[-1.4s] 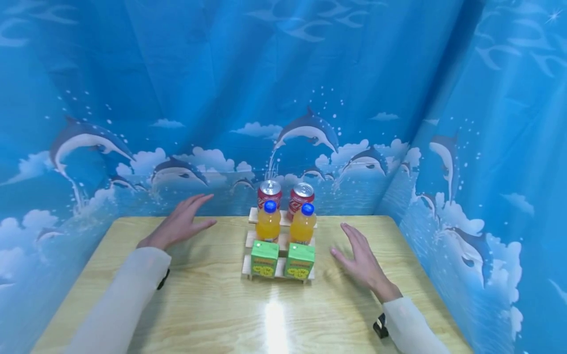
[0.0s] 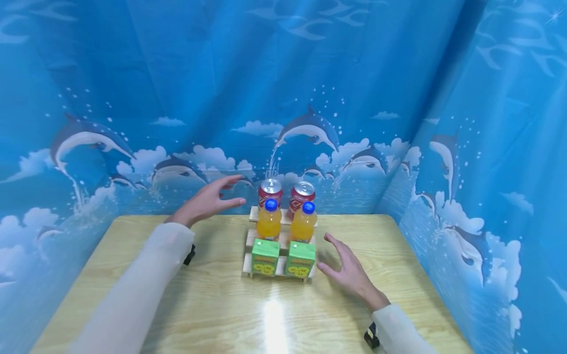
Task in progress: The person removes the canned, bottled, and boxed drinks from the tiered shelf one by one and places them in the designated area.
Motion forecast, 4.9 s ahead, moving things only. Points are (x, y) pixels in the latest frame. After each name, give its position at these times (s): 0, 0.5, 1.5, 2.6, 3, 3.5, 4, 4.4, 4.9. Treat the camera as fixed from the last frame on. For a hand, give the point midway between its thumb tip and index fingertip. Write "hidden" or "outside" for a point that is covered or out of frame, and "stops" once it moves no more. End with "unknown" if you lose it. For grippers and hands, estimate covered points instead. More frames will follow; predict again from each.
red soda can with yellow band: (270, 194) (270, 194) (270, 194) (270, 193) (270, 193) (262, 192) (241, 194) (223, 198) (207, 203)
left hand: (244, 188) (252, 185) (267, 184) (273, 188) (274, 189) (265, 185) (243, 182) (225, 185) (208, 190)
right hand: (322, 249) (318, 251) (310, 265) (305, 269) stops

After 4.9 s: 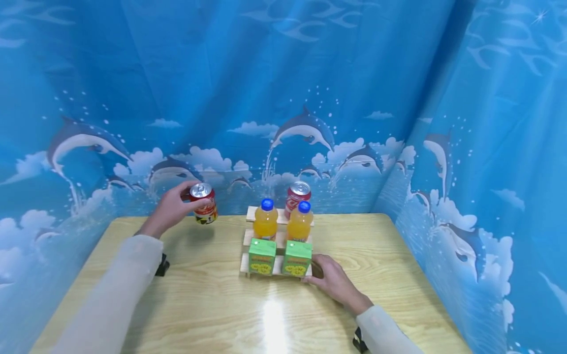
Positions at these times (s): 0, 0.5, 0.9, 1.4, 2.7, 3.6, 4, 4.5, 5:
red soda can with yellow band: (204, 204) (188, 208) (178, 212) (168, 221) (154, 233) stops
left hand: (204, 191) (187, 196) (176, 201) (164, 208) (148, 221) (147, 220) (151, 215) (161, 206) (176, 197)

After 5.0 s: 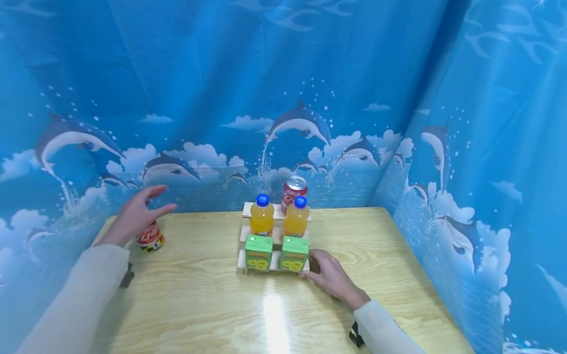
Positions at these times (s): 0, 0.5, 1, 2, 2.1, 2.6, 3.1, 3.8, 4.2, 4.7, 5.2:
left hand: (170, 194) (189, 188) (214, 182) (246, 176) (249, 175) (261, 174) (273, 176) (287, 178) (295, 179) (301, 183) (304, 184)

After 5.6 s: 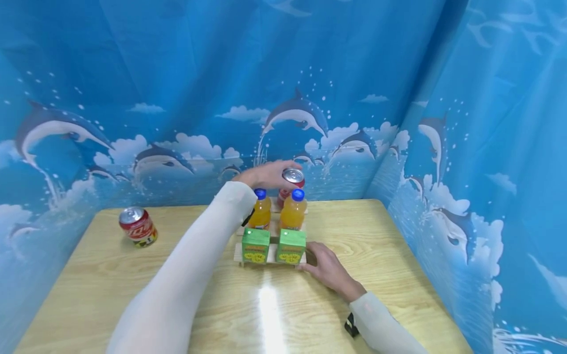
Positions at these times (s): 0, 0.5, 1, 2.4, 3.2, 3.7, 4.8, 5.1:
red soda can: (291, 184) (292, 183) (292, 183) (258, 175) (233, 180) (216, 185) (189, 200) (186, 206)
left hand: (300, 179) (300, 181) (300, 179) (264, 166) (238, 169) (223, 174) (193, 189) (189, 194)

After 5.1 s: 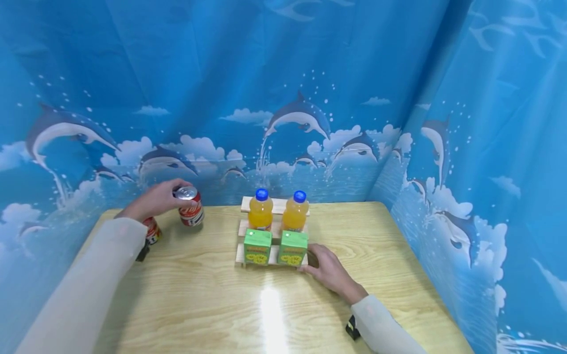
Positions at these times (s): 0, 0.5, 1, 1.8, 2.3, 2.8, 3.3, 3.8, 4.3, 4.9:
red soda can: (190, 206) (183, 213) (180, 217) stops
left hand: (193, 195) (186, 202) (183, 206) (183, 208) (185, 206) (190, 200) (197, 196) (208, 196) (222, 196) (240, 200)

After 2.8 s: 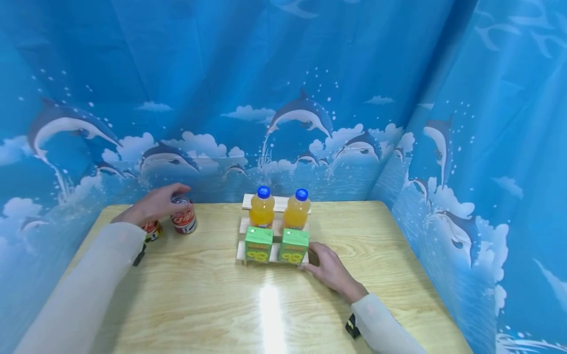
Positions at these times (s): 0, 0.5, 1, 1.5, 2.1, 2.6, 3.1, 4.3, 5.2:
left hand: (191, 197) (199, 194) (210, 193) (224, 193) (242, 198) (254, 200) (263, 201) (266, 205) (264, 199)

